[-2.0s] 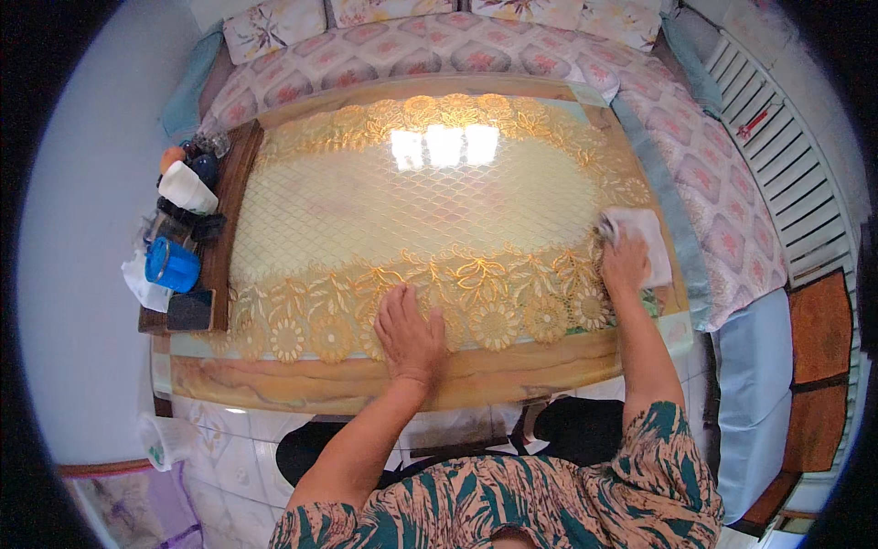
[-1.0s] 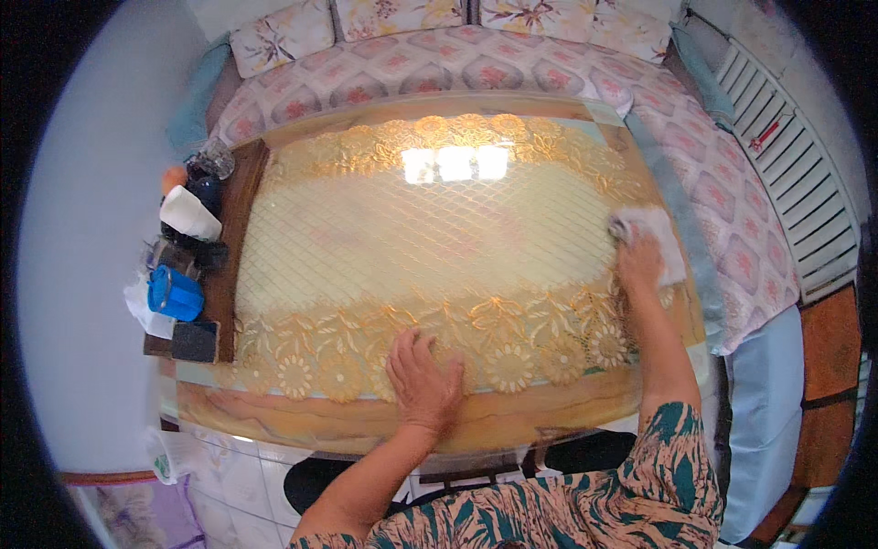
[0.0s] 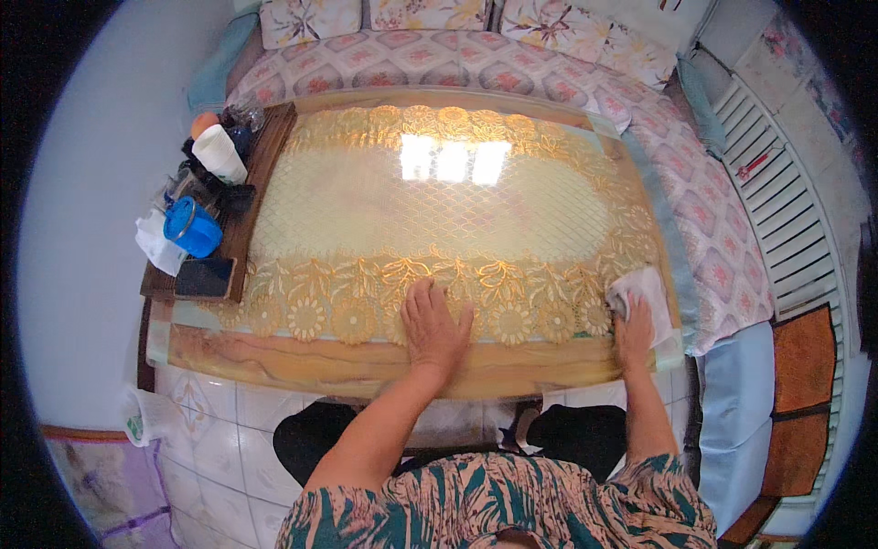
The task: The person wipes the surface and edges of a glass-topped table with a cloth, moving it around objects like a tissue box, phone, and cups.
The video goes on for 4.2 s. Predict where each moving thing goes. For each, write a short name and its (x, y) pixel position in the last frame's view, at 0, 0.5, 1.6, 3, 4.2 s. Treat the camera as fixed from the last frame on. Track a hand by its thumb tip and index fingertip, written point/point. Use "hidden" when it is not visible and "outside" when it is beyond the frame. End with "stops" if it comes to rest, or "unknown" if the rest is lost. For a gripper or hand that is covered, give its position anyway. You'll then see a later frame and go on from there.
folded pale pink cloth: (641, 303) (446, 327) (401, 347) (512, 265) (282, 268)
left hand: (463, 310)/(441, 289) (381, 338)/(372, 324) (399, 399)/(427, 350) (521, 308)/(544, 271) (311, 297)/(303, 256)
right hand: (611, 319)/(625, 290) (434, 374)/(420, 338) (548, 336)/(568, 304) (557, 349)/(574, 314) (562, 348)/(576, 314)

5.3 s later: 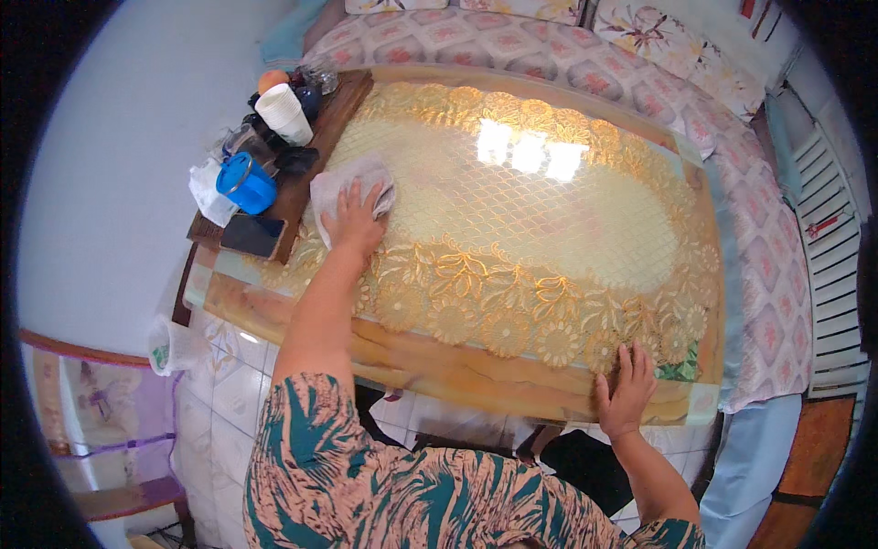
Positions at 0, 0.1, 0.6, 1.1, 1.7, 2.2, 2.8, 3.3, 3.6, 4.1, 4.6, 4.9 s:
folded pale pink cloth: (353, 196) (347, 215) (417, 316) (248, 290) (199, 269) (204, 273) (368, 317) (246, 293) (210, 280) (221, 270) (365, 317) (404, 333)
left hand: (390, 221)/(385, 184) (385, 243)/(380, 204) (433, 365)/(446, 323) (279, 307)/(265, 274) (222, 279)/(210, 255) (233, 282)/(219, 258) (393, 348)/(391, 310) (283, 318)/(262, 284) (242, 290)/(224, 267) (242, 283)/(227, 261) (401, 356)/(397, 312) (422, 375)/(434, 340)
right hand: (601, 379)/(625, 347) (602, 377)/(625, 347) (616, 362)/(633, 335) (496, 385)/(503, 340) (449, 398)/(453, 341) (440, 396)/(446, 342) (444, 369)/(443, 327) (451, 368)/(455, 328) (452, 377)/(457, 333) (446, 380)/(454, 339) (452, 364)/(465, 328) (523, 399)/(534, 376)

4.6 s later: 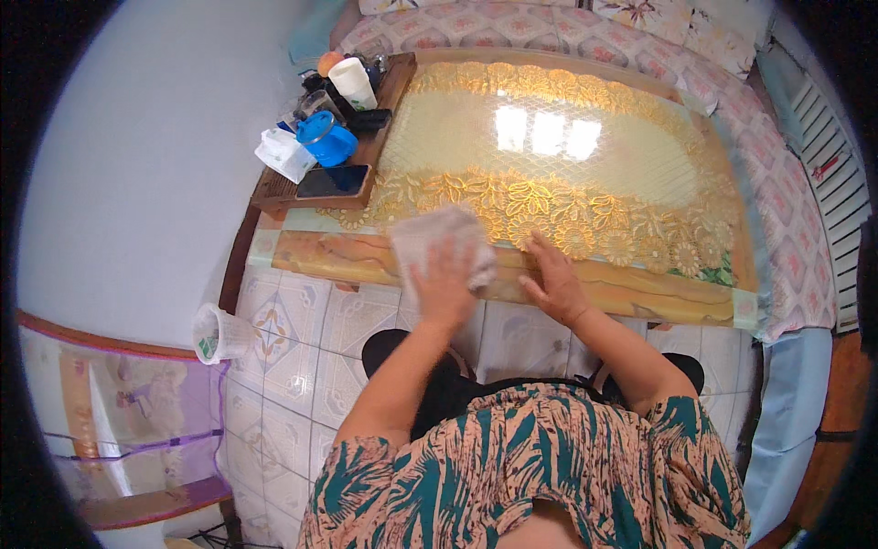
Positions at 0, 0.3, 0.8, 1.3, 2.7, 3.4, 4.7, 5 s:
folded pale pink cloth: (442, 253) (480, 262) (383, 213) (577, 260) (575, 271) (577, 270) (618, 196) (701, 212)
left hand: (476, 288)/(473, 243) (498, 303)/(508, 263) (432, 220)/(413, 193) (571, 301)/(596, 266) (465, 240)/(447, 219) (464, 242)/(446, 220) (445, 246)/(433, 226) (440, 248)/(429, 227)
right hand: (529, 279)/(536, 245) (596, 301)/(602, 278) (602, 375)/(602, 362) (609, 330)/(610, 312) (525, 313)/(548, 254) (537, 306)/(546, 258) (583, 211)/(591, 177) (672, 205)/(685, 187)

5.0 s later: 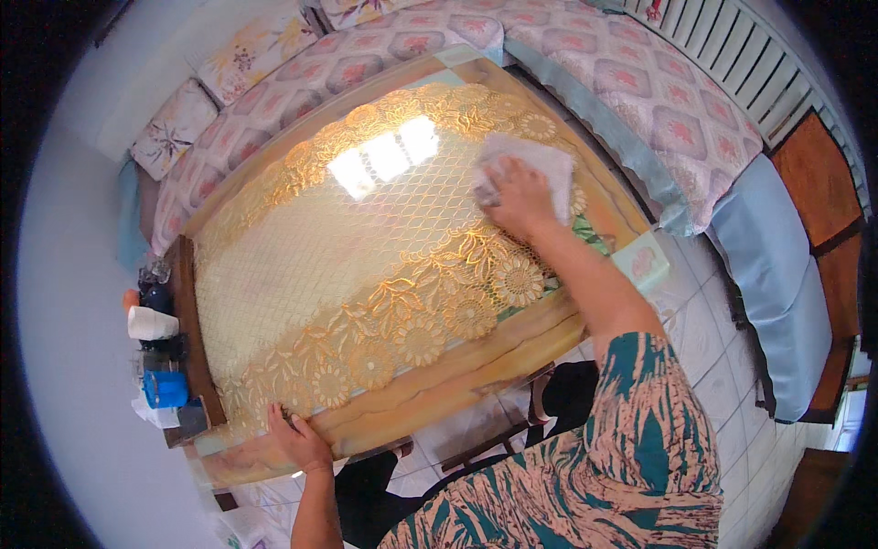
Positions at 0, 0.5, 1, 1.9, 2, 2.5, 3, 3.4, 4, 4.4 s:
folded pale pink cloth: (525, 180) (619, 240) (412, 368) (500, 221) (404, 275) (528, 243) (530, 182) (302, 329) (629, 218) (375, 191)
left hand: (294, 418)/(276, 405) (295, 412)/(277, 400) (293, 405)/(275, 393) (298, 417)/(277, 405) (302, 411)/(280, 399) (301, 412)/(279, 401) (308, 417)/(283, 404) (310, 416)/(285, 403) (314, 413)/(287, 401) (321, 414)/(291, 402)
right hand: (484, 202)/(490, 166) (577, 267)/(585, 223) (412, 418)/(383, 380) (458, 252)/(458, 207) (381, 320)/(364, 278) (497, 283)/(492, 237) (483, 200)/(496, 162) (306, 372)/(279, 338) (591, 216)/(611, 184) (350, 223)/(353, 185)

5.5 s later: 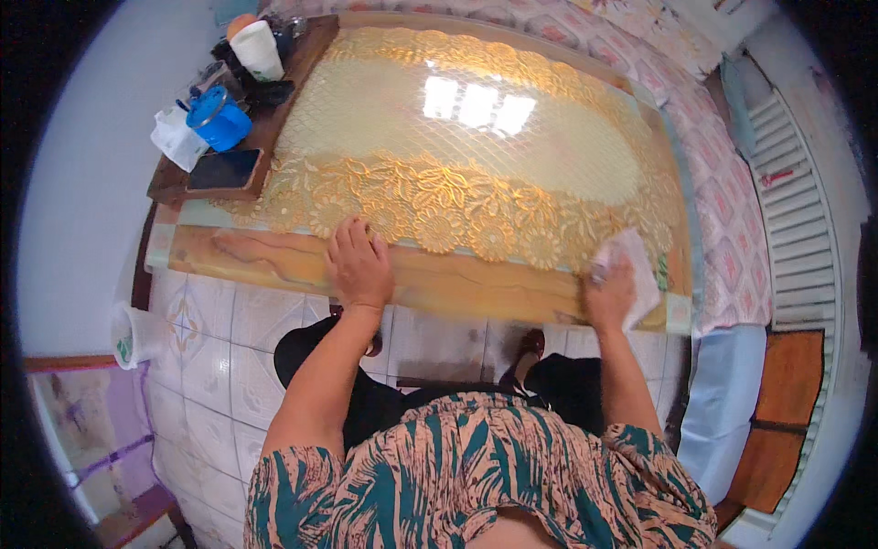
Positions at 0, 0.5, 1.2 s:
folded pale pink cloth: (624, 277) (599, 278) (470, 197)
left hand: (378, 238)/(366, 222) (356, 234)/(350, 217) (311, 231)/(301, 221)
right hand: (581, 274)/(613, 248) (563, 301)/(582, 267) (436, 230)/(446, 186)

